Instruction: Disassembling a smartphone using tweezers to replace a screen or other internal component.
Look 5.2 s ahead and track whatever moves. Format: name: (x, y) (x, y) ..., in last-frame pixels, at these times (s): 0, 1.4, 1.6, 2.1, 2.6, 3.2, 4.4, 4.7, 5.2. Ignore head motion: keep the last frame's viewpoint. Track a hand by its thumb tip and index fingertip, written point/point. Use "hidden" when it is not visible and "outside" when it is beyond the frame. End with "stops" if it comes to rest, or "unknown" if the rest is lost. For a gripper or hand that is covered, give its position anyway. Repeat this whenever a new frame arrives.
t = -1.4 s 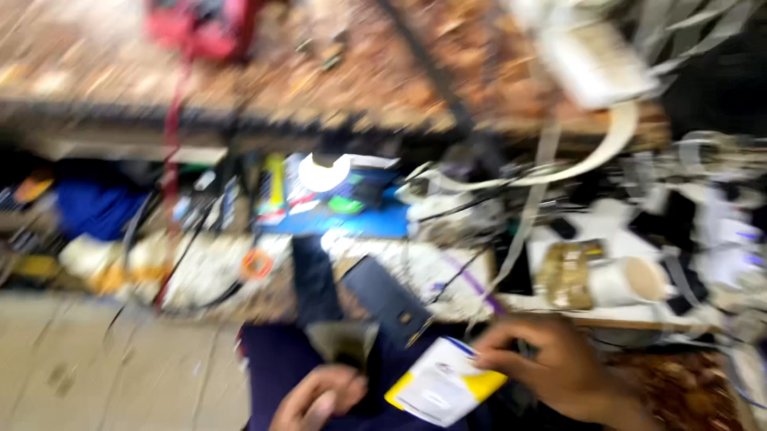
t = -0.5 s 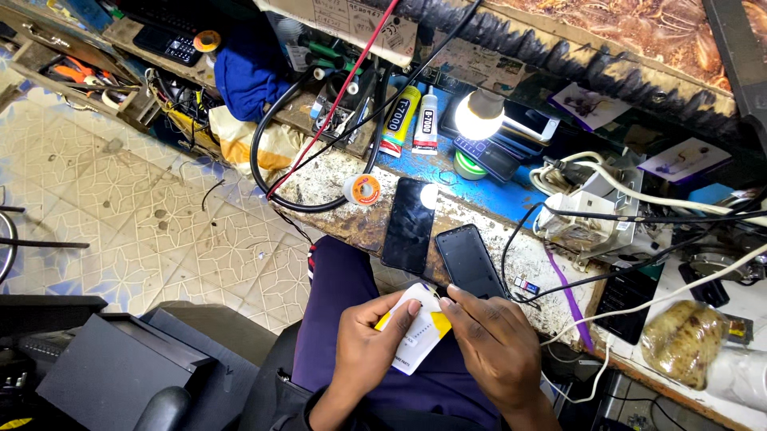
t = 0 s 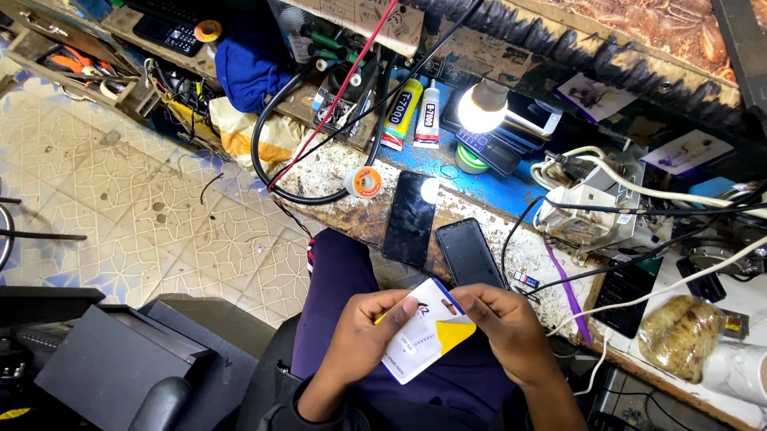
white and yellow parts packet: (424, 332) (416, 326) (418, 330) (415, 327) (411, 284) (428, 295) (410, 296) (402, 300) (398, 299)
left hand: (415, 303)/(433, 305) (422, 302)/(427, 298) (426, 306)/(430, 300) (424, 301)/(430, 292) (438, 317)/(411, 275) (411, 311)/(419, 289) (388, 292)/(395, 275) (381, 287)/(393, 297) (390, 306)/(394, 269)
right hand: (461, 298)/(444, 297) (444, 323)/(433, 315) (439, 331)/(429, 308) (426, 331)/(414, 310) (441, 315)/(432, 302) (429, 311)/(427, 299) (444, 307)/(444, 296) (439, 316)/(431, 297) (439, 313)/(428, 301)

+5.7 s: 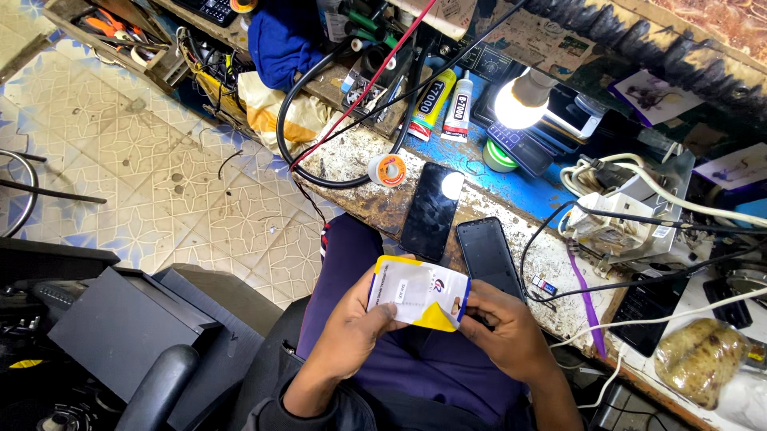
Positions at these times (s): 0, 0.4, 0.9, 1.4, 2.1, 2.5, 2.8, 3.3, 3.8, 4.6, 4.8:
white and yellow parts packet: (418, 293) (417, 297) (406, 284) (412, 289) (414, 288) (416, 290) (418, 292) (423, 297) (412, 286) (415, 285) (402, 280)
left hand: (397, 307)/(405, 263) (402, 301)/(402, 254) (401, 302)/(408, 277) (406, 308)/(416, 287) (405, 300)/(414, 279) (403, 301)/(420, 283) (411, 307)/(425, 285) (417, 311)/(433, 310) (395, 287)/(411, 266) (393, 285)/(413, 271) (382, 280)/(404, 271)
right hand: (455, 320)/(445, 302) (450, 323)/(443, 311) (439, 317)/(427, 303) (437, 314)/(430, 299) (446, 309)/(457, 334) (438, 316)/(432, 317) (438, 313)/(431, 320) (434, 312)/(430, 320) (429, 313)/(435, 327) (436, 313)/(429, 305) (439, 310)/(433, 300)

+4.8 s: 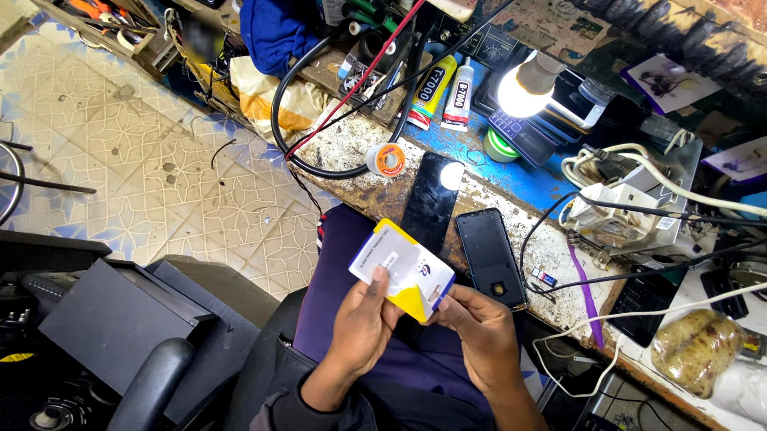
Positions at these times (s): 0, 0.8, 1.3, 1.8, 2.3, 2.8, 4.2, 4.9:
white and yellow parts packet: (401, 271) (391, 270) (381, 278) (384, 283) (382, 272) (387, 266) stops
small translucent part sleeve: hidden (438, 292) (435, 280) (435, 277) (444, 276) (439, 278) (447, 270) (445, 271)
left hand: (381, 271)/(403, 261) (423, 292)/(422, 277) (419, 285)/(409, 265) (422, 286)/(414, 267) (416, 278)/(414, 261) (427, 288)/(430, 276) (428, 290)/(431, 280) (425, 282)/(424, 276)
right hand: (439, 300)/(432, 291) (448, 295)/(446, 285) (441, 292)/(445, 274) (440, 290)/(441, 279) (453, 283)/(456, 275) (448, 279)/(447, 271) (444, 291)/(445, 280) (438, 287)/(440, 277)

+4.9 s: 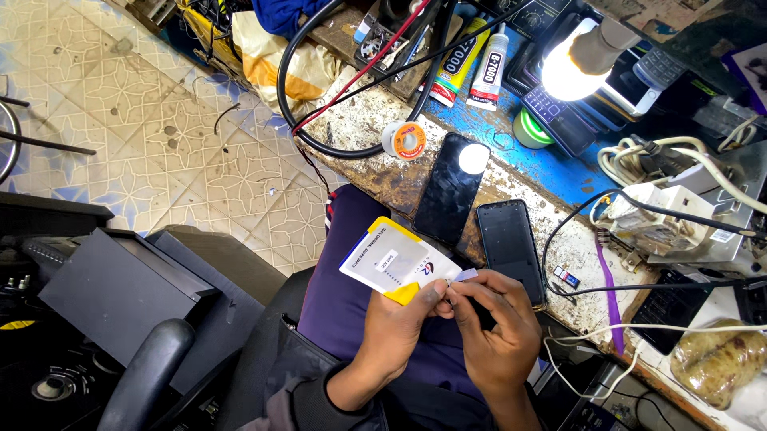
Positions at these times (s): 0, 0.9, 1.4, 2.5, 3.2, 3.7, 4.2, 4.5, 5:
white and yellow parts packet: (398, 262) (401, 263) (409, 212) (447, 194) (453, 200) (428, 170) (413, 197) (403, 202) (415, 216)
small translucent part sleeve: (465, 275) (468, 276) (466, 234) hidden hidden (466, 210) (468, 234) (470, 247) (464, 257)
left hand: (441, 283)/(439, 276) (442, 290)/(439, 267) (444, 235)/(437, 239) (432, 204)/(450, 188) (445, 203)/(456, 180) (442, 198)/(449, 219) (449, 231)/(444, 238) (421, 222)/(443, 232) (424, 232)/(447, 241)
right hand: (456, 292)/(459, 282) (454, 292)/(454, 280) (462, 241)/(473, 219) (477, 193)/(468, 186) (482, 193)/(473, 181) (473, 207)/(476, 195) (468, 242)/(471, 220) (485, 255)/(485, 245) (475, 265)/(477, 253)

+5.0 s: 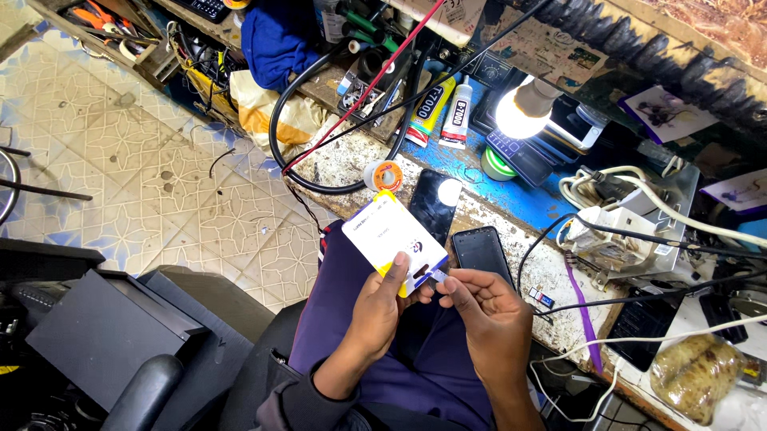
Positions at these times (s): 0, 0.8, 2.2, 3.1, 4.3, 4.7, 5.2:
white and yellow parts packet: (394, 242) (399, 263) (393, 301) (500, 207) stops
black smartphone with glossy screen: (434, 210) (434, 210) (434, 210) (434, 210) (419, 205) (418, 206) (414, 210)
left hand: (402, 255)/(424, 264) (415, 273)/(446, 272) (426, 309)/(445, 303) (392, 266)/(391, 267) (402, 255)/(400, 270) (405, 265)/(399, 269) (393, 259)/(397, 269)
right hand: (448, 284)/(451, 273) (447, 287)/(453, 280) (441, 319)/(439, 310) (531, 265)/(555, 255) (432, 244)/(431, 232) (430, 238)/(431, 229) (428, 260)/(422, 242)

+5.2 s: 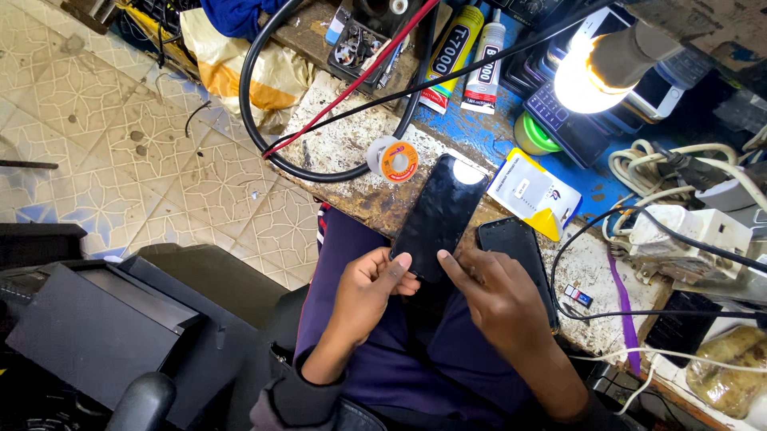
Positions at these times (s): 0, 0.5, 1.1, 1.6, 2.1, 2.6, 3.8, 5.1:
left hand: (406, 258)/(411, 268) (398, 252)/(406, 268) (396, 252)/(404, 267) (399, 251)/(404, 266) (395, 257)/(393, 259) (400, 266)/(402, 238) (366, 235)/(384, 254) (426, 222)/(413, 220)
right hand: (451, 267)/(444, 246) (462, 264)/(443, 266) (451, 261)/(439, 254) (475, 244)/(466, 237) (498, 197)/(493, 198) (525, 215)/(520, 207) (500, 209)/(495, 205) (474, 209)/(472, 212)

